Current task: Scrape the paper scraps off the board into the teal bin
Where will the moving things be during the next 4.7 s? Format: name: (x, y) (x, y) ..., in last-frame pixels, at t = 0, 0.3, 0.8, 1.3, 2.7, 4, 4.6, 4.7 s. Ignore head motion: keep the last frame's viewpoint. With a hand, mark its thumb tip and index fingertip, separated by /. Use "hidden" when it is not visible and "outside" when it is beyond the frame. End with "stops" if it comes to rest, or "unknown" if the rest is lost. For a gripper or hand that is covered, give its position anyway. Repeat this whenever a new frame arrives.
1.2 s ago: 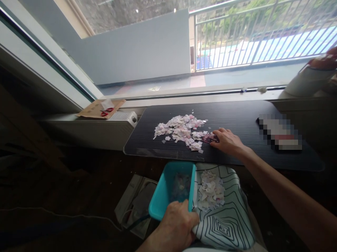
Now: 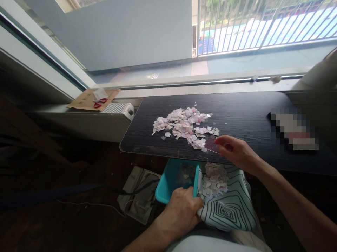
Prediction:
teal plastic bin: (179, 181) (178, 180) (178, 181) (178, 180) (185, 181) (197, 181) stops
green patterned tray: (224, 198) (224, 198) (225, 198) (224, 195) (234, 201) (251, 209) (251, 207) (249, 206)
pink transparent protractor: (213, 144) (210, 147) (216, 146) (213, 146) (224, 151) (216, 156) (216, 156) (215, 154)
left hand: (200, 215)/(196, 212) (199, 214)/(196, 212) (199, 215)/(197, 211) (198, 212)/(196, 210) (206, 216)/(203, 212) (220, 221)/(215, 213) (219, 220)/(215, 211) (218, 219)/(214, 210)
right hand: (218, 147)/(215, 145) (216, 149)/(211, 148) (222, 148)/(217, 145) (221, 148)/(216, 146) (230, 154)/(226, 150) (223, 157)/(222, 159) (223, 158)/(223, 161) (222, 155)/(222, 157)

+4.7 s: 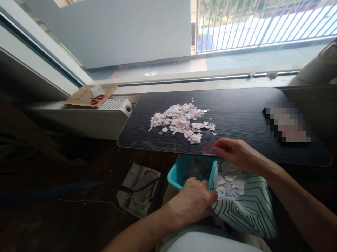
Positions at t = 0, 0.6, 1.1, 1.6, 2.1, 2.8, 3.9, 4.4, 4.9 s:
teal plastic bin: (192, 174) (174, 174) (175, 174) (174, 174) (174, 174) (175, 174) (169, 173) stops
green patterned tray: (243, 197) (218, 186) (219, 186) (218, 186) (218, 186) (218, 186) (213, 183) stops
pink transparent protractor: (211, 148) (206, 134) (212, 135) (208, 135) (209, 136) (209, 136) (214, 143) (217, 149) (217, 147)
left hand: (212, 210)/(209, 201) (193, 203)/(191, 199) (194, 202)/(192, 198) (194, 201)/(192, 198) (193, 201)/(191, 198) (193, 202)/(191, 198) (190, 197)/(188, 195) stops
right hand: (217, 148)/(217, 151) (211, 136)/(209, 137) (214, 136)/(214, 137) (214, 137)/(214, 139) (214, 138)/(214, 140) (214, 137)/(215, 140) (221, 146)/(221, 149) (223, 149)/(223, 152) (223, 149)/(224, 153)

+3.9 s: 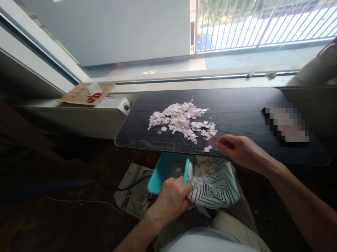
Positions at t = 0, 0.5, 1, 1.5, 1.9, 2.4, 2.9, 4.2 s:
teal plastic bin: (168, 173) (169, 173) (169, 173) (170, 174) (169, 173) (173, 172) (174, 172) (182, 173)
green patterned tray: (212, 183) (213, 182) (212, 182) (214, 184) (213, 182) (217, 184) (219, 185) (229, 190)
pink transparent protractor: (214, 143) (217, 149) (217, 146) (204, 142) (221, 150) (222, 146) (223, 150) (207, 140)
left hand: (189, 197)/(188, 195) (190, 198)/(188, 196) (190, 197)/(188, 196) (190, 198)/(189, 196) (190, 197)/(188, 195) (193, 198)/(191, 196) (192, 197)/(191, 197) (202, 205)/(199, 200)
right hand: (221, 146)/(221, 148) (223, 149)/(223, 152) (223, 149)/(224, 152) (210, 144)/(209, 146) (226, 152)/(230, 157) (228, 148)/(228, 151) (230, 152)/(228, 156) (213, 141)/(213, 145)

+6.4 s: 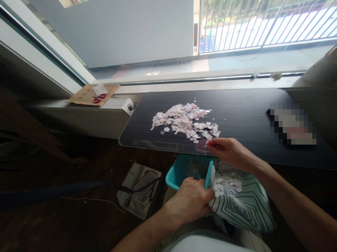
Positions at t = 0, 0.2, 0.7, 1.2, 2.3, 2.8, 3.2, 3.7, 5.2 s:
teal plastic bin: (189, 174) (188, 174) (177, 173) (178, 173) (178, 172) (177, 172) (176, 173) (179, 172) (198, 173)
green patterned tray: (240, 195) (238, 193) (221, 187) (222, 187) (222, 186) (221, 184) (221, 185) (224, 185) (249, 197)
pink transparent protractor: (203, 146) (212, 143) (220, 139) (223, 137) (220, 139) (235, 149) (228, 149) (231, 148) (217, 143)
left hand: (209, 208)/(206, 200) (208, 207)/(204, 201) (196, 200)/(194, 198) (196, 200)/(196, 197) (198, 198)/(196, 196) (197, 196)/(196, 194) (197, 197)/(196, 195) (200, 198)/(198, 195) (217, 207)/(215, 200)
right hand: (210, 149)/(209, 151) (217, 145)/(216, 148) (226, 140)/(225, 143) (228, 139)/(227, 141) (226, 141)/(226, 145) (241, 150)/(241, 153) (235, 150)/(234, 153) (238, 152)/(238, 154) (224, 145)/(222, 148)

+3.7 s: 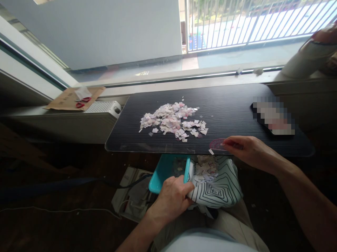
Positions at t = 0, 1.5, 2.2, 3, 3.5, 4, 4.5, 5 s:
teal plastic bin: (170, 174) (188, 172) (178, 172) (169, 173) (174, 173) (179, 172) stops
green patterned tray: (214, 182) (237, 191) (224, 186) (212, 183) (219, 185) (225, 186) stops
pink transparent protractor: (218, 145) (205, 140) (210, 131) (219, 132) (220, 129) (224, 129) (233, 134) (224, 131)
left hand: (191, 197)/(189, 195) (208, 204)/(205, 197) (197, 200)/(195, 196) (188, 197)/(187, 196) (192, 197)/(191, 195) (198, 198)/(196, 195) stops
right hand: (225, 148)/(225, 150) (211, 143)/(210, 145) (215, 134)/(214, 134) (224, 135)/(222, 135) (224, 132)/(223, 131) (228, 132)/(227, 132) (239, 137)/(237, 137) (230, 134)/(229, 135)

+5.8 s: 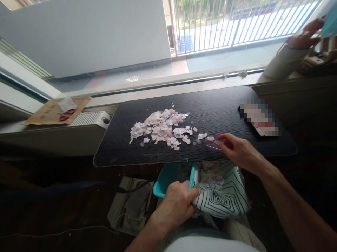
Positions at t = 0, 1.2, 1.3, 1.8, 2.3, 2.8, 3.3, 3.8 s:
teal plastic bin: (174, 180) (186, 180) (188, 180) (196, 179) stops
green patterned tray: (221, 190) (236, 198) (239, 199) (250, 204) (251, 205) (249, 203) stops
pink transparent protractor: (215, 143) (218, 138) (225, 138) (219, 151) (215, 148) (207, 143) (211, 152) (210, 156)
left hand: (194, 204)/(192, 202) (207, 213)/(204, 206) (210, 212)/(206, 206) (220, 213)/(213, 206) (219, 214)/(214, 206) stops
right hand: (222, 145)/(218, 140) (226, 143)/(223, 138) (232, 144)/(230, 138) (226, 155)/(223, 153) (224, 153)/(220, 151) (215, 146)/(211, 144) (220, 152)/(216, 153) (219, 157)/(216, 159)

